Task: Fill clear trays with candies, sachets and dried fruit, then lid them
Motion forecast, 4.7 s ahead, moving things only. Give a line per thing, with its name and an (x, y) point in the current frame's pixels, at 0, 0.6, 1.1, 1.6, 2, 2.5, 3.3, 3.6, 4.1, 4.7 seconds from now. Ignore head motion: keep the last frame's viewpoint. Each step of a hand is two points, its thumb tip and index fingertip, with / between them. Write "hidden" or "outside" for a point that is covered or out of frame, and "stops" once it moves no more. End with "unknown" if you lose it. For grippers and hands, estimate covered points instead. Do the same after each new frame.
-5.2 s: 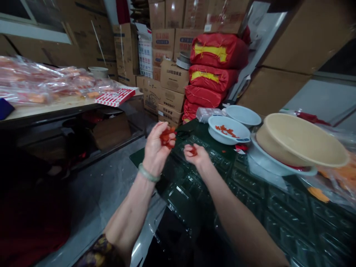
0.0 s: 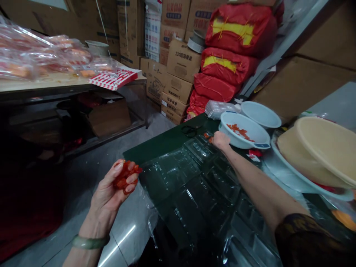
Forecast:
handful of red-orange wrapped candies: (126, 176) (148, 185) (137, 193) (135, 200) (139, 201) (147, 204) (146, 201) (145, 199) (182, 200) (250, 158)
left hand: (126, 166)/(123, 164) (148, 175)/(144, 172) (138, 180)/(136, 178) (136, 188)/(134, 182) (139, 188)/(137, 183) (149, 190)/(145, 184) (146, 189)/(142, 183) (144, 185)/(140, 181) (185, 177)/(184, 178) (268, 157)/(262, 155)
right hand: (211, 139)/(214, 138) (180, 150)/(184, 150) (180, 147)/(186, 150) (192, 156)/(196, 156) (201, 157)/(198, 157) (193, 157)/(193, 159) (193, 163)/(195, 159) (185, 153)/(187, 156) (187, 174)/(184, 166) (237, 158)/(237, 158)

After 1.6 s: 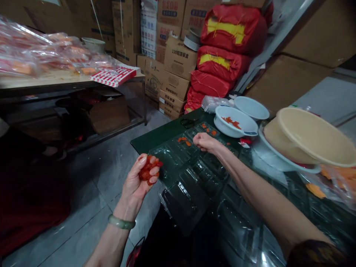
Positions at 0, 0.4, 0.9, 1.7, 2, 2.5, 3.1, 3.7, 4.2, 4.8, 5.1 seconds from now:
handful of red-orange wrapped candies: (149, 169) (152, 169) (159, 170) (157, 170) (156, 169) (184, 168) (236, 136) (189, 138) (180, 146) stops
left hand: (149, 159)/(146, 157) (152, 159)/(149, 157) (160, 159)/(155, 157) (157, 159)/(152, 158) (155, 157)/(151, 157) (187, 150)/(186, 154) (249, 134)/(245, 133) (195, 127)/(191, 127) (184, 136)/(182, 136) stops
right hand: (191, 142)/(195, 142) (198, 143)/(196, 143) (192, 144)/(192, 146) (192, 149)/(193, 146) (185, 141)/(187, 143) (188, 149)/(185, 146) (228, 141)/(228, 140) (225, 134)/(227, 138) (226, 138)/(230, 141) (238, 143)/(240, 139) (239, 143)/(244, 138)

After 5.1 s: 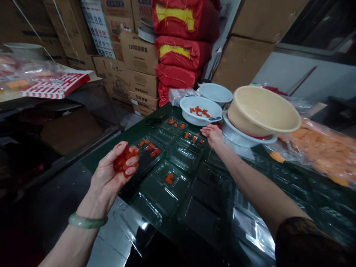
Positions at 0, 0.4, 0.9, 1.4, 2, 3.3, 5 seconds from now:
handful of red-orange wrapped candies: (125, 160) (113, 172) (102, 178) (102, 188) (114, 192) (118, 195) (148, 170)
left hand: (126, 148)/(125, 147) (114, 158)/(113, 158) (102, 164)/(102, 165) (102, 169)/(103, 172) (113, 173)/(116, 174) (119, 177)/(120, 176) (135, 150)/(134, 153)
right hand: (204, 132)/(208, 127) (198, 138)/(199, 133) (205, 133)/(207, 129) (171, 177)/(174, 175) (163, 173)/(166, 166) (170, 172)/(173, 171) (166, 170)/(164, 168)

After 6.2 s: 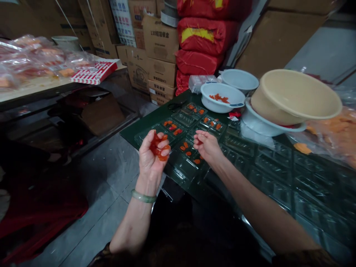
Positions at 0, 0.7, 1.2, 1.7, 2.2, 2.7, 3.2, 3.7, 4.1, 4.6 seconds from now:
handful of red-orange wrapped candies: (160, 146) (194, 141) (202, 142) (213, 136) (213, 133) (213, 134) (219, 134) (216, 151) (203, 141) (181, 141)
left hand: (156, 132)/(155, 134) (199, 127)/(198, 127) (208, 127)/(207, 127) (218, 123)/(217, 123) (218, 120)/(217, 120) (217, 121)/(217, 121) (233, 132)/(233, 132) (228, 147)/(231, 144) (207, 127)/(204, 129) (182, 131)/(182, 131)

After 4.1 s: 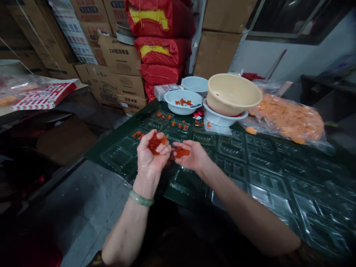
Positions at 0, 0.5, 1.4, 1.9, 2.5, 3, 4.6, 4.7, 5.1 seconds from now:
handful of red-orange wrapped candies: (156, 144) (139, 148) (152, 156) (153, 155) (153, 156) (169, 157) (220, 136) (214, 132) (195, 134)
left hand: (157, 132)/(155, 133) (138, 139)/(137, 140) (152, 147)/(151, 147) (153, 145)/(153, 146) (153, 147)/(152, 147) (169, 148)/(168, 147) (233, 134)/(233, 133) (222, 128)/(218, 126) (198, 129)/(196, 128)
right hand: (181, 143)/(177, 142) (190, 145)/(187, 145) (198, 144)/(193, 138) (201, 145)/(201, 148) (192, 145)/(194, 147) (206, 149)/(206, 148) unknown

